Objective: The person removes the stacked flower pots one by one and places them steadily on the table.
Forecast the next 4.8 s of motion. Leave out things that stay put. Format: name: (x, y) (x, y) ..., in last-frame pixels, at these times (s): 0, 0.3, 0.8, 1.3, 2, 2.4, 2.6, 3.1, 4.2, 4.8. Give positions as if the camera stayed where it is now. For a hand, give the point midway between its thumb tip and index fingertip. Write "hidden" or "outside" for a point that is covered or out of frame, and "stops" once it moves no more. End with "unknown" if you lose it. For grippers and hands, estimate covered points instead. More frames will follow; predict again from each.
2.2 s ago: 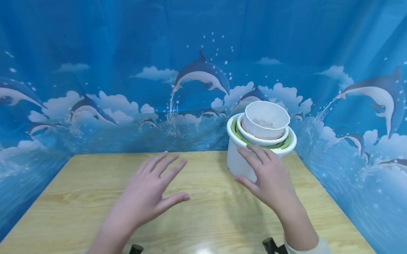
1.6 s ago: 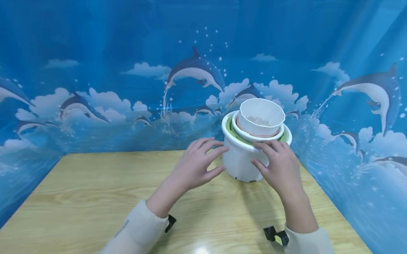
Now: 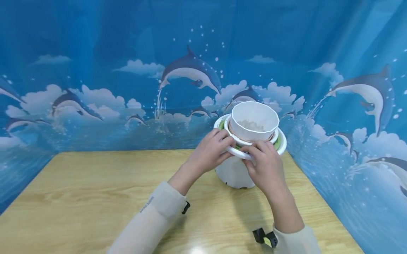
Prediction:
white faceted flower pot: (254, 122) (247, 122) (229, 126) (217, 131) (200, 141) (194, 147) (190, 151) (184, 157) (173, 161) (174, 158)
peach faceted flower pot: (247, 142) (242, 143) (226, 148) (214, 155) (198, 167) (192, 177) (188, 183) (182, 190) (176, 172) (176, 172)
small white round flower pot: (246, 144) (240, 146) (225, 151) (213, 159) (198, 171) (192, 182) (188, 187) (182, 196) (178, 202) (178, 202)
small green flower pot: hidden hidden hidden hidden hidden hidden (186, 193) (180, 202) (178, 209) (178, 209)
large green flower pot: (240, 147) (236, 151) (222, 157) (211, 165) (197, 181) (188, 193) (184, 198) (176, 208) (177, 216) (177, 216)
large white round flower pot: (240, 164) (236, 166) (222, 173) (212, 181) (196, 195) (188, 205) (184, 210) (177, 217) (173, 226) (174, 226)
left hand: (235, 151) (232, 154) (218, 162) (206, 171) (189, 185) (179, 198) (175, 204) (167, 213) (152, 220) (153, 220)
right hand: (242, 155) (239, 158) (226, 165) (217, 173) (204, 188) (194, 200) (190, 208) (181, 218) (184, 179) (189, 182)

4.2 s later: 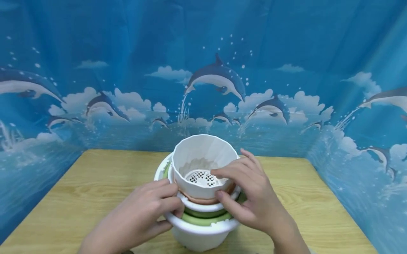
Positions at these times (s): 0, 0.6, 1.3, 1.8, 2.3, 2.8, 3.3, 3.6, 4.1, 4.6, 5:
white faceted flower pot: (204, 167) (207, 164) (222, 153) (249, 128) (251, 126) (264, 122) (259, 127) (262, 130) (257, 141) (259, 148) (259, 156)
right hand: (213, 185) (220, 188) (239, 186) (262, 170) (261, 161) (269, 149) (266, 147) (262, 147) (258, 151) (259, 154) (258, 159)

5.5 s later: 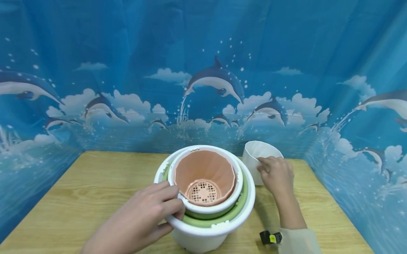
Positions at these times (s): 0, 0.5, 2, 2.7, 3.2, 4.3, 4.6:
white faceted flower pot: (261, 159) (273, 159) (289, 159) stops
right hand: (258, 163) (271, 162) (288, 162) (281, 154) (223, 188) (215, 205) (215, 200)

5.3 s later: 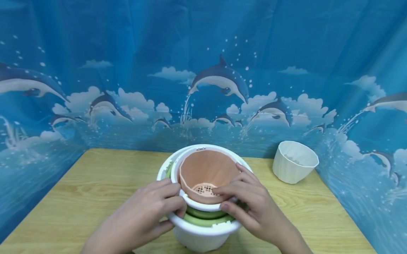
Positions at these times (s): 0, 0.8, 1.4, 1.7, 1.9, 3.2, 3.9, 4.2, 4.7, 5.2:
peach faceted flower pot: (209, 176) (211, 173) (215, 168) (218, 167) (218, 166) (233, 148) (256, 137) (264, 133) (268, 131) (266, 137)
right hand: (218, 200) (219, 198) (228, 196) (230, 197) (231, 197) (253, 181) (275, 173) (279, 166) (280, 159) (274, 155)

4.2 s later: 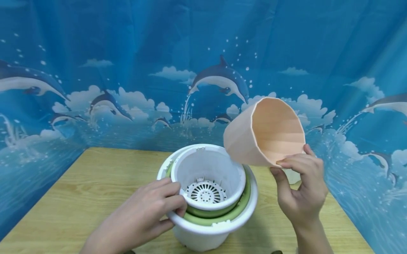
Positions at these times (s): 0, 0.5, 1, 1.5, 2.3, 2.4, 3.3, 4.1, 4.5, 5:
peach faceted flower pot: hidden hidden (263, 137) (257, 145) (252, 152) (252, 153) (254, 159) (256, 157) stops
right hand: (279, 166) (280, 159) (274, 155) (263, 158) (257, 163) (257, 163) (257, 167) (256, 165) stops

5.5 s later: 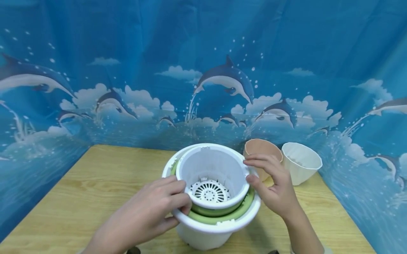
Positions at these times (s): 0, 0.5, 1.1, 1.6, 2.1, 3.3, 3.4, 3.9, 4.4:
small white round flower pot: (212, 177) (212, 177) (212, 176) (213, 175) (213, 174) (222, 169) (222, 169) (219, 171) (228, 160)
right hand: (246, 170) (224, 204) (225, 204) (224, 200) (225, 198) (235, 196) (235, 197) (235, 198) (251, 192)

